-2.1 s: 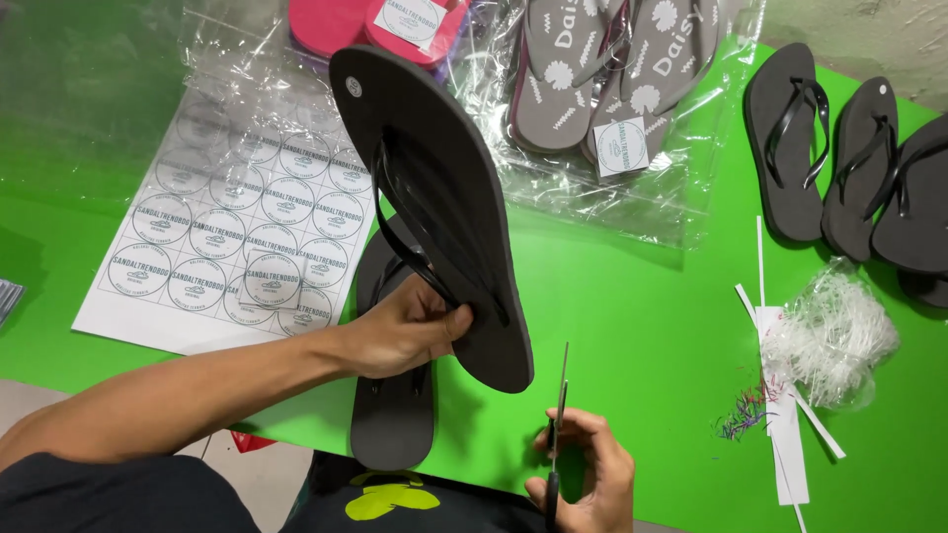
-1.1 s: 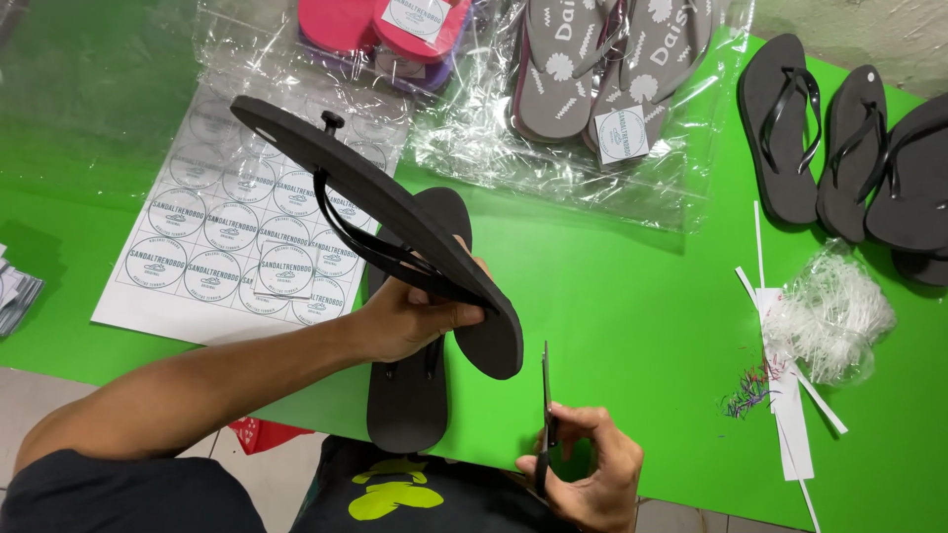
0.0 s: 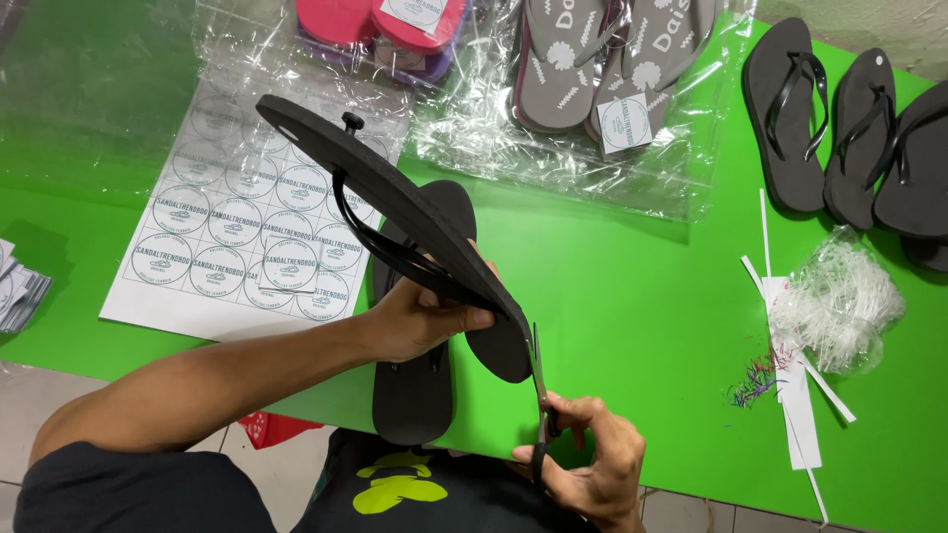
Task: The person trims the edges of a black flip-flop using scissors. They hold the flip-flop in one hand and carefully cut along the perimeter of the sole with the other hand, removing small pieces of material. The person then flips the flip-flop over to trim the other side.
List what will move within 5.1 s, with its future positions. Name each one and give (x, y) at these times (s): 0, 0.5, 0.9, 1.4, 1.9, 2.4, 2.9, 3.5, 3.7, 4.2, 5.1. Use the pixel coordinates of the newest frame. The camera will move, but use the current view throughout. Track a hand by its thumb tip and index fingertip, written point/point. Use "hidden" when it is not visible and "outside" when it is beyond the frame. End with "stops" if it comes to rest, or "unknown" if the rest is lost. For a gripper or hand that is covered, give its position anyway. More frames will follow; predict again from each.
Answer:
black flip-flop: (419, 231) (429, 227) (433, 226) (439, 227) (475, 223) (466, 242) (474, 243) (463, 258) (457, 262) (463, 266) (476, 276)
left hand: (492, 319)/(491, 294) (491, 321)/(503, 306) (495, 322)/(500, 316) (498, 325)/(496, 328) (494, 326)/(520, 311) (491, 333)/(497, 298) (492, 335)/(510, 300) (481, 331)/(493, 311) (479, 327)/(487, 308) (483, 326)/(489, 310) (489, 336)/(492, 319)
right hand: (515, 446)/(550, 401) (524, 435)/(557, 397) (513, 441)/(550, 404) (512, 446)/(551, 404) (513, 455)/(552, 402) (515, 450)/(551, 404) (527, 433)/(559, 403) (501, 461)/(541, 411) (503, 450)/(541, 411) (511, 438)/(548, 405) (508, 436)/(547, 399)

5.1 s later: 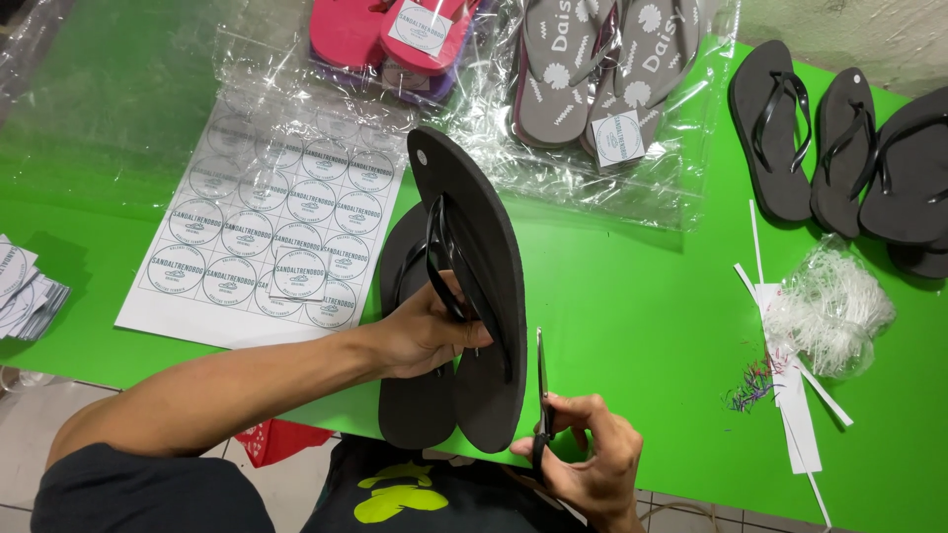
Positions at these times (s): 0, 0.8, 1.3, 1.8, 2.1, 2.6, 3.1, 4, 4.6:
black flip-flop: (480, 281) (486, 286) (493, 296) (500, 307) (502, 325) (480, 346) (476, 356) (476, 355) (482, 360)
black-handled scissors: (544, 404) (546, 401) (537, 401) (548, 400) (565, 409) (548, 413) stops
left hand: (493, 339)/(496, 322) (497, 342)/(500, 325) (501, 349)/(504, 332) (512, 356)/(525, 321) (501, 326)/(499, 318) (480, 333)/(492, 319) (489, 339)/(492, 314) (483, 344)/(497, 328) (485, 351)/(500, 330)
right hand: (512, 439)/(549, 402) (512, 438)/(552, 400) (516, 433)/(544, 406) (517, 434)/(543, 403) (534, 440)/(555, 418) (519, 454)/(554, 410) (514, 449)/(547, 416) (517, 456)/(556, 412) (511, 447)/(550, 414)

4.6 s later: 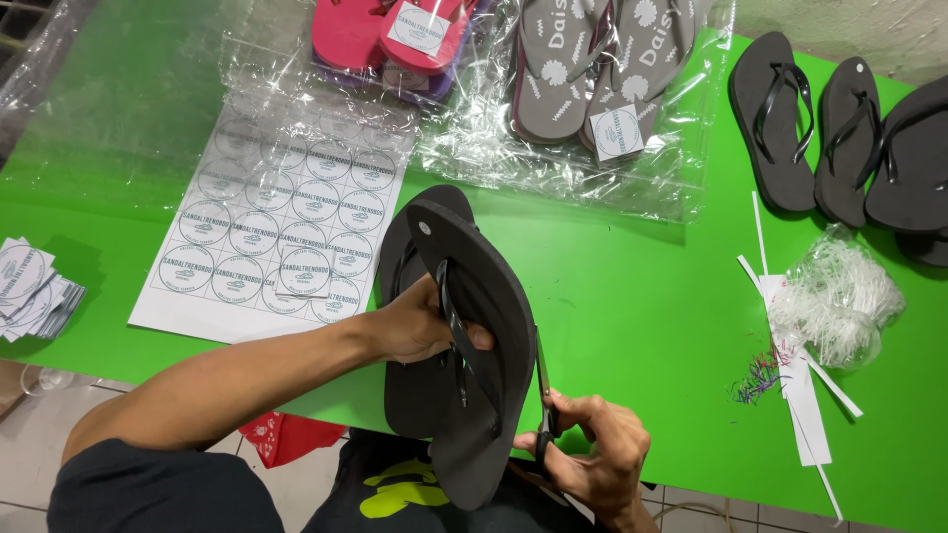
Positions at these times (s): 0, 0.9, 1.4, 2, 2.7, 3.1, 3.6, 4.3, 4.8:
black flip-flop: (483, 352) (488, 352) (488, 352) (488, 352) (490, 357) (489, 357) (492, 361) (491, 362) (511, 375)
black-handled scissors: (547, 401) (552, 403) (544, 399) (547, 400) (564, 390) (547, 410) (548, 402) (553, 404) (577, 391)
left hand: (485, 343)/(500, 323) (487, 348)/(497, 327) (488, 349)/(495, 331) (487, 348)/(503, 323) (486, 355)/(498, 329) (485, 352)/(492, 331) (486, 360)/(494, 340) (486, 357)/(490, 341) (508, 392)/(535, 341)
right hand: (513, 440)/(552, 406) (521, 456)/(556, 404) (511, 444)/(550, 404) (514, 439)/(552, 408) (529, 428)/(565, 398) (518, 463)/(551, 416) (514, 442)/(551, 410) (518, 446)/(558, 411) (537, 417)/(565, 415)

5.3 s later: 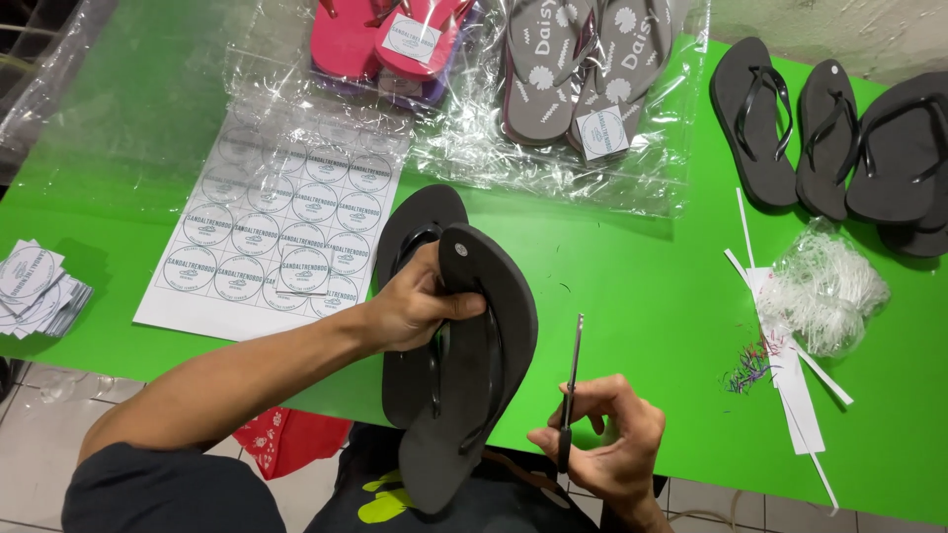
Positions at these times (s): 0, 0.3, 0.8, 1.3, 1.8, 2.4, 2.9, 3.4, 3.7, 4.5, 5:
black flip-flop: (477, 367) (481, 367) (478, 361) (479, 363) (480, 363) (481, 365) (478, 371) (477, 372) (477, 374) (476, 374) (425, 377)
black-handled scissors: (570, 392) (552, 402) (546, 397) (557, 402) (564, 388) (568, 388) (573, 390) (581, 389) (584, 387) (603, 376) (623, 379)
left hand: (487, 306)/(503, 284) (489, 314)/(495, 290) (484, 308)/(477, 279) (488, 312)/(480, 288) (489, 309)/(485, 285) (492, 317)/(493, 297) (495, 324)/(492, 300) (495, 324)/(496, 297) (498, 328)/(499, 301) (497, 331)/(507, 299) (486, 299)/(523, 258)
right hand: (529, 432)/(568, 398) (516, 452)/(561, 406) (510, 440)/(553, 412) (521, 453)/(564, 406) (529, 436)/(570, 397) (535, 435)/(577, 400) (542, 447)/(588, 414) (553, 451)/(599, 407) (551, 449)/(598, 410) (573, 430)/(611, 389) (591, 438)/(627, 386)

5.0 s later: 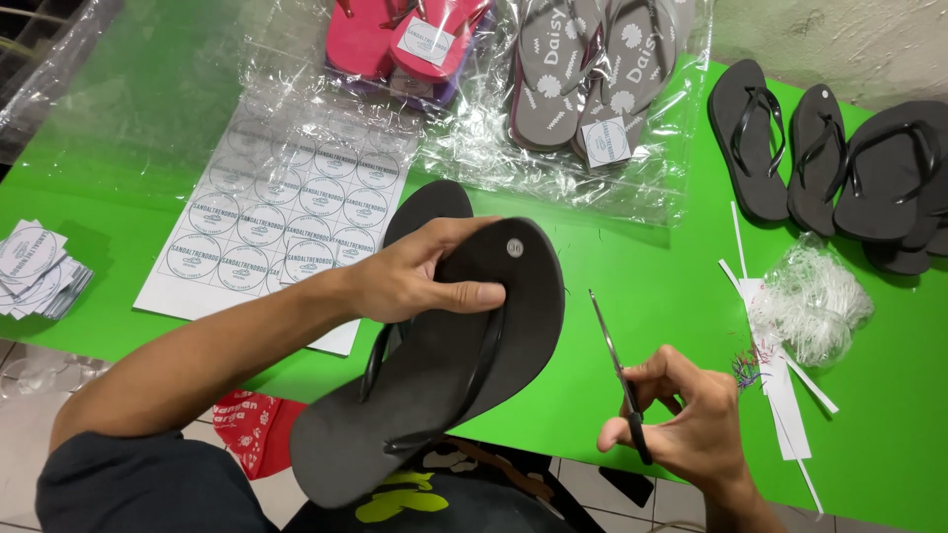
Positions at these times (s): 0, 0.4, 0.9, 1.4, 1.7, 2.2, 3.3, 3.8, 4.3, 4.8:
black flip-flop: (437, 367) (464, 354) (466, 350) (463, 355) (463, 356) (461, 360) (454, 360) (451, 363) (446, 363) (438, 371)
black-handled scissors: (624, 381) (586, 397) (577, 389) (576, 387) (577, 385) (580, 386) (585, 386) (587, 390) stops
left hand: (500, 292)/(535, 256) (524, 324)/(530, 302) (525, 321)/(535, 302) (522, 323)/(529, 305) (523, 323)/(529, 304) (523, 328)/(531, 307) (521, 331)/(535, 312) (520, 339)/(539, 321) (518, 342)/(529, 327) (515, 355)/(529, 339)
right hand: (591, 437)/(627, 387) (553, 457)/(592, 399) (542, 432)/(587, 399) (535, 428)/(585, 391) (537, 418)/(585, 399) (541, 432)/(587, 394) (548, 427)/(595, 401) (552, 449)/(600, 404) (556, 446)/(599, 397) (551, 443)/(603, 412)

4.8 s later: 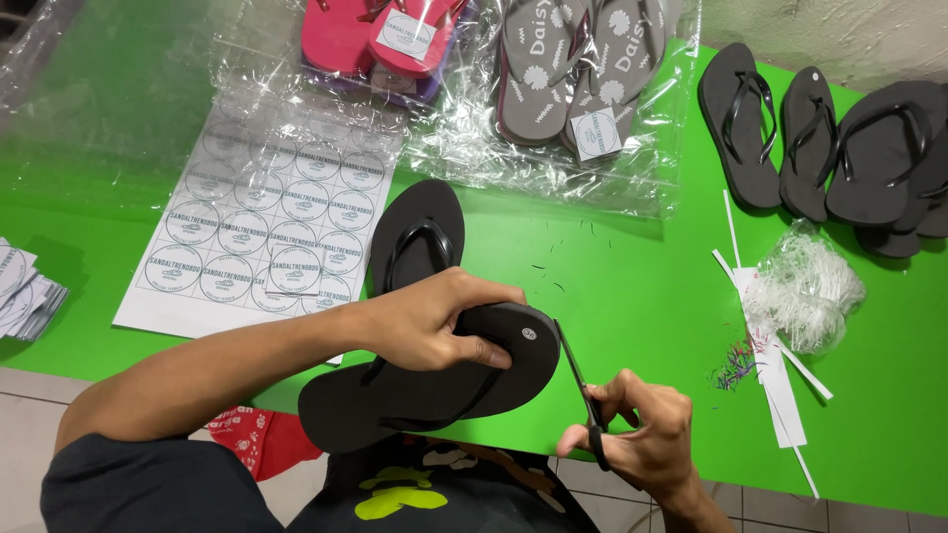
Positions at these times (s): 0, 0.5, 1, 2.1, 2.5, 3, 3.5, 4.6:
black flip-flop: (432, 383) (418, 385) (417, 382) (415, 361) (419, 357) (515, 302) (450, 272) (409, 265)
black-handled scissors: (587, 395) (594, 404) (606, 407) (604, 412) (613, 399) (708, 397) (642, 415) (558, 442)
left hand: (511, 363)/(525, 346) (507, 369)/(510, 355) (506, 366)/(498, 352) (489, 367)/(501, 356) (485, 364)/(521, 348) (602, 376)/(599, 287) (524, 411)/(534, 328) (496, 358)/(510, 327)
right hand: (550, 445)/(602, 413) (567, 464)/(613, 422) (579, 455)/(619, 420) (581, 471)/(635, 438) (584, 444)/(610, 393) (629, 384)/(646, 382) (570, 403)/(586, 403) (518, 470)/(568, 437)

